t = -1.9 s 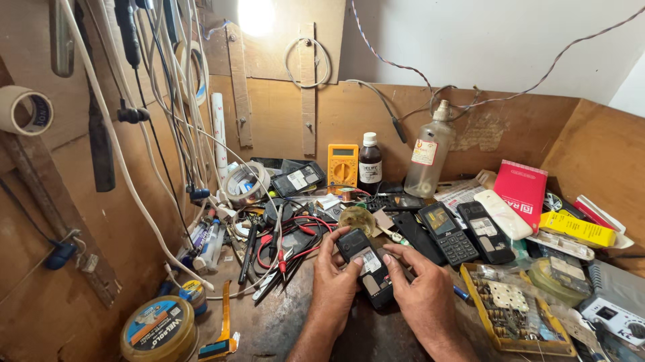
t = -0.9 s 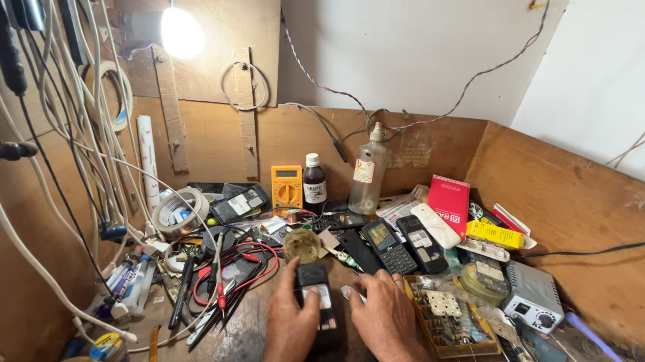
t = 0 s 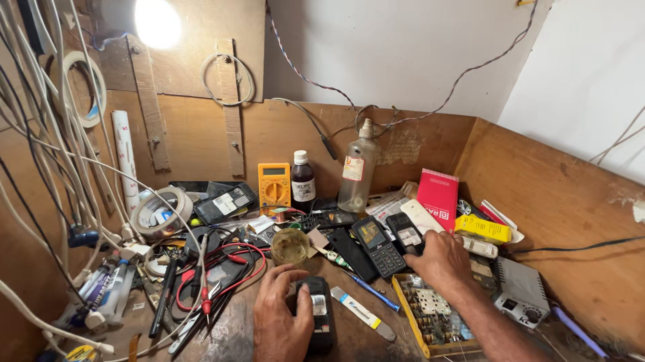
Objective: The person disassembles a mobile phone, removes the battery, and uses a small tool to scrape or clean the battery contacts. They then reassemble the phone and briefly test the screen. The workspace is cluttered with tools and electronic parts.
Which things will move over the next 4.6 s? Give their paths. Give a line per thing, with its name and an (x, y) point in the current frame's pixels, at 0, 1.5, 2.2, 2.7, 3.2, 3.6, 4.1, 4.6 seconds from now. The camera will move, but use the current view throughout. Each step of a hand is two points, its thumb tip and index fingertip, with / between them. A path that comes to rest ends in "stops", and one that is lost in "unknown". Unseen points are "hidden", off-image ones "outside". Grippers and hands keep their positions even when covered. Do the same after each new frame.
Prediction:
backless black phone with white labels: (406, 235) (369, 233) (321, 213) (329, 223) stops
right hand: (407, 263)/(428, 252) (376, 260)/(389, 252) (324, 234)/(340, 211) (330, 237)/(351, 204) (420, 261)/(426, 253) (426, 257)/(427, 243) (441, 263)/(440, 263) (425, 235)/(435, 225)

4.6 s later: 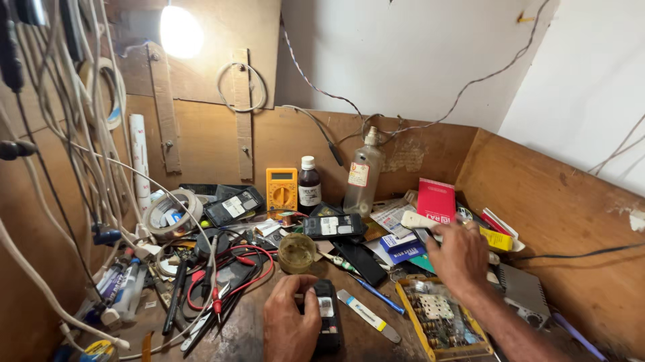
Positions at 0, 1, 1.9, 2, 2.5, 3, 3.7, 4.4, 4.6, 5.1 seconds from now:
black mobile phone: (324, 314) (321, 300) (308, 294) (304, 292) (306, 288) (303, 289) (307, 289) (304, 295) (303, 297) (303, 300)
black phone battery: (425, 236) (366, 279) (357, 291) (355, 289) (344, 277) (334, 278) (312, 300) (306, 307) (304, 309) (303, 315)
left hand: (308, 290)/(311, 281) (328, 315)/(305, 274) (287, 274)/(306, 264) (283, 276)/(300, 259) (286, 276)/(300, 253) (281, 278)/(296, 255) (290, 280)/(303, 255) (293, 286)/(298, 262) stops
right hand: (425, 239)/(435, 229) (360, 286)/(366, 275) (361, 296)/(354, 285) (362, 296)/(356, 279) (351, 284)/(347, 261) (344, 280)/(340, 274) (319, 293)/(314, 279) (307, 301)/(306, 272) stops

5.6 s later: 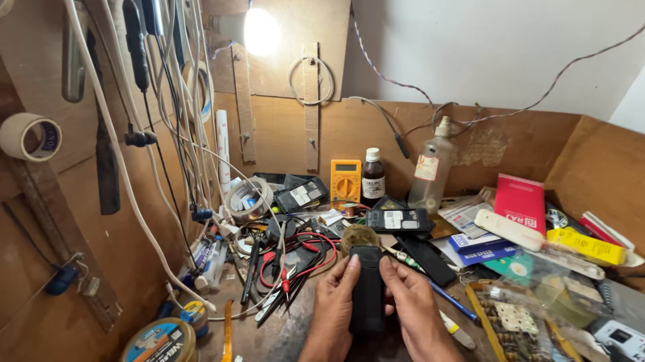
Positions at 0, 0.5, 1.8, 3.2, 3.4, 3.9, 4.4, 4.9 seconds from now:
black mobile phone: (367, 290) (367, 289) (350, 284) (349, 270) stops
black phone battery: (367, 302) (367, 300) (353, 296) hidden hidden hidden hidden hidden
left hand: (354, 259)/(368, 258) (357, 261)/(366, 254) (349, 260)/(354, 257) (360, 284)/(341, 242) (365, 286)/(344, 240) (365, 288)/(351, 242) stops

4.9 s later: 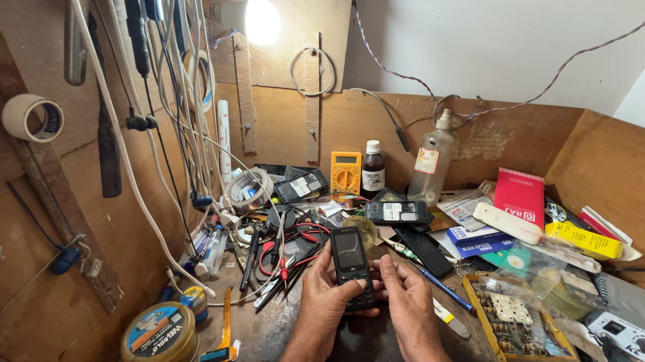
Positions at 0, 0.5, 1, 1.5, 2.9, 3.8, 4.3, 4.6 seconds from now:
flat metal pry tool with label: (448, 318) (448, 318) (448, 318) (448, 318) (448, 318) (448, 318) (448, 318) (436, 307)
left hand: (364, 284)/(350, 240) (364, 283)/(350, 240) (363, 283)/(350, 241) (363, 283)/(346, 240) (361, 283)/(347, 238) (359, 275)/(349, 239) (361, 272)/(343, 235) (366, 276)/(340, 232)
right hand: (386, 259)/(367, 268) (385, 259)/(367, 269) (384, 260)/(368, 270) (384, 260)/(369, 270) (385, 260)/(367, 269) (386, 258)/(368, 271) (391, 260)/(376, 264) (401, 268)/(409, 264)

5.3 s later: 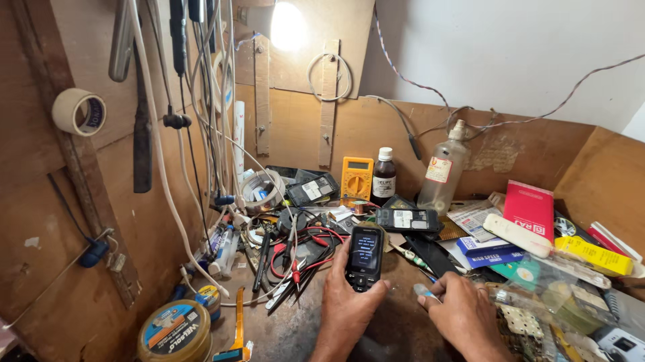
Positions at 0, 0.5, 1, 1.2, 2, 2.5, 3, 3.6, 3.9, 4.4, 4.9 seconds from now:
black mobile phone: (364, 261) (365, 272) (371, 277) (370, 276) (376, 284) (366, 273) (374, 279) (376, 279) (379, 279) (378, 282) (377, 286)
flat metal pry tool with label: (426, 293) (402, 255) (383, 249) (379, 247) (401, 252) (421, 298) (428, 315) stops
blue precision screwdriver: (431, 278) (431, 278) (431, 278) (431, 278) (431, 278) (431, 278) (445, 282) (440, 272) (453, 238) (417, 240) (429, 248)
black phone battery: hidden (363, 283) (369, 287) (368, 286) (374, 294) (365, 284) (371, 288) (373, 289) (375, 289) (376, 291) (375, 295)
left hand: (385, 280)/(358, 238) (340, 249)/(374, 253) (346, 254)/(384, 263) (346, 254)/(387, 262) (355, 258)/(385, 273) (351, 255)/(372, 261) (352, 255)/(377, 270) (354, 255)/(382, 270) (356, 256)/(383, 274) (357, 257)/(384, 274) (352, 257)/(378, 275)
right hand: (421, 299)/(438, 295) (403, 263)/(399, 251) (393, 260)/(385, 247) (391, 259)/(380, 243) (402, 260)/(397, 252) (405, 307)/(405, 299) (462, 293)/(466, 279) (429, 267)/(435, 268) (451, 235)/(456, 224) (411, 240)/(419, 216) (428, 235)/(438, 226)

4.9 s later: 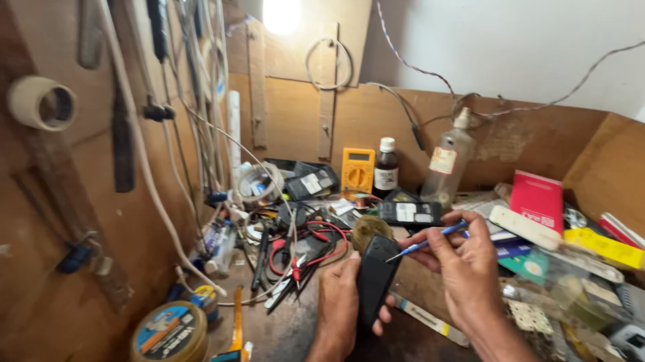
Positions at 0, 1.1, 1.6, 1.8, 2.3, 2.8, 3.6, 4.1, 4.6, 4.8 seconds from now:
blue precision screwdriver: (431, 238) (428, 228) (432, 242) (444, 236) (404, 260) (406, 257) (458, 240) (434, 230) (440, 239) (448, 246)
right hand: (431, 226)/(442, 216) (423, 221)/(435, 202) (439, 233)/(440, 225) (447, 225)/(444, 215) (389, 256)/(399, 251) (397, 256)/(403, 259) (455, 224)/(433, 230) (425, 227)/(441, 198) (443, 229)/(448, 222) (442, 221)/(438, 224)

